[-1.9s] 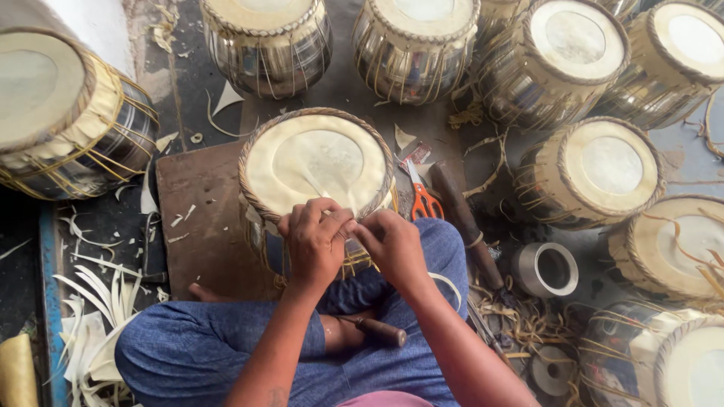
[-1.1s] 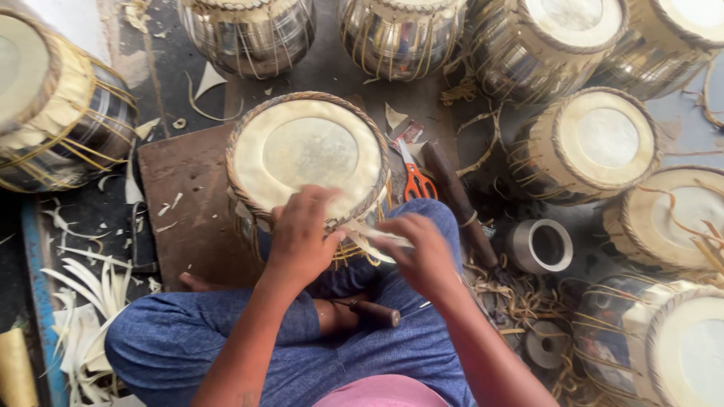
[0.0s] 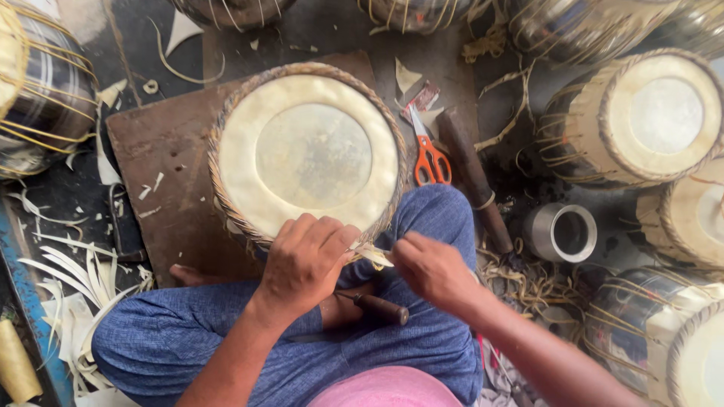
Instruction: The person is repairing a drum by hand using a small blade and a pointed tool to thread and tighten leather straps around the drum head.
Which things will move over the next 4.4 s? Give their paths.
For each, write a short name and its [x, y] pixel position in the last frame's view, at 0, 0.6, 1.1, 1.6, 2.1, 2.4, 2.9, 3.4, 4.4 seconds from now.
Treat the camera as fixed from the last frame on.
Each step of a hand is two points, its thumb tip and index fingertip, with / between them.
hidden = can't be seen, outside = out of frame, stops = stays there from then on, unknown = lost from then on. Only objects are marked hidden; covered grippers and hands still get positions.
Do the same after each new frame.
tabla drum with cream head, braided rim and yellow cords: [308, 158] [308, 151] [295, 163] [299, 166] [294, 180] [287, 173] stops
awl with dark wooden handle: [380, 306] [380, 306] [507, 281] [594, 239] [593, 193] [439, 186] [380, 229] [389, 247] [307, 222]
long cream leather strap: [377, 257] [399, 266] [383, 280] [397, 278] [405, 284] [401, 272] [407, 271] hidden hidden
left hand: [351, 253]/[356, 231] [351, 249]/[343, 225] [299, 258]/[297, 249] [320, 263]/[313, 255] [318, 252]/[310, 236] [316, 260]/[308, 243] [307, 264]/[306, 243] [303, 262]/[302, 244] [304, 251]/[297, 240]
right hand: [392, 261]/[404, 257] [392, 289]/[400, 267] [549, 307]/[552, 277] [591, 240]/[611, 229] [643, 156]/[622, 150] [433, 110]/[408, 116] [380, 129]/[349, 137] [383, 144]/[393, 181] [268, 130]/[279, 170]

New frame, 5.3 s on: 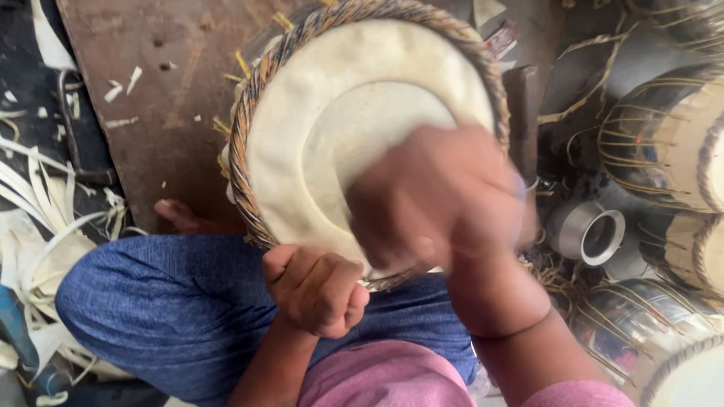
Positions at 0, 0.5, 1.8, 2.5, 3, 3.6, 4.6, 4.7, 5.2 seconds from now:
tabla drum with cream head, braided rim and yellow cords: [368, 141] [370, 151] [369, 176] [375, 181] [376, 175] [390, 163] stops
awl with dark wooden handle: [379, 249] [366, 219] [386, 317] [415, 247] [401, 226] stops
long cream leather strap: hidden [409, 282] [409, 282] [409, 282] [453, 306] [362, 266] [321, 326] [301, 320] [314, 310]
left hand: [363, 281]/[355, 263] [363, 251]/[359, 242] [350, 273]/[347, 258] [358, 290]/[340, 254] [355, 268]/[354, 243] [358, 288]/[353, 274] [374, 340]/[390, 321] [393, 335]/[405, 312] [361, 279]/[363, 275]
right hand: [429, 155]/[407, 215] [361, 104]/[324, 108] [426, 189]/[389, 220] [454, 121]/[435, 157] [371, 300]/[383, 281] [354, 318]/[359, 304] [422, 341]/[425, 333] [404, 348]/[402, 338] [446, 300]/[452, 288]

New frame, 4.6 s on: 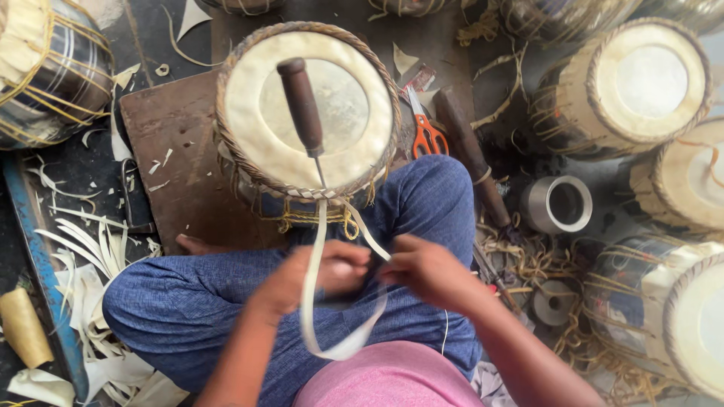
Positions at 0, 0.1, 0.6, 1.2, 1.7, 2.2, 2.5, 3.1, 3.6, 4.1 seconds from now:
tabla drum with cream head, braided rim and yellow cords: [308, 115] [308, 115] [308, 115] [308, 115] [308, 115] [308, 115] [308, 115] [309, 108] [324, 131] [306, 109]
awl with dark wooden handle: [303, 116] [303, 116] [303, 116] [303, 116] [303, 116] [303, 116] [305, 134] [319, 100] [344, 183] [363, 247]
long cream leather strap: [311, 294] [294, 289] [305, 274] [309, 260] [326, 259] [324, 255] [326, 252] [331, 239] [332, 264] [332, 257]
left hand: [343, 272]/[356, 257] [366, 277]/[374, 258] [326, 228]/[328, 227] [314, 212]/[312, 212] [320, 212]/[315, 210] [319, 214]/[311, 213] [316, 219]/[298, 217] [324, 206]/[339, 193] [336, 224]/[353, 210] [338, 213]/[348, 199]
right hand: [391, 276]/[392, 270] [371, 276]/[367, 268] [376, 205]/[377, 194] [328, 297]/[332, 279] [331, 296]/[320, 274] [350, 214]/[358, 200] [281, 94]/[279, 76] [312, 76]/[297, 51] [448, 205]/[427, 170] [374, 285]/[366, 272]

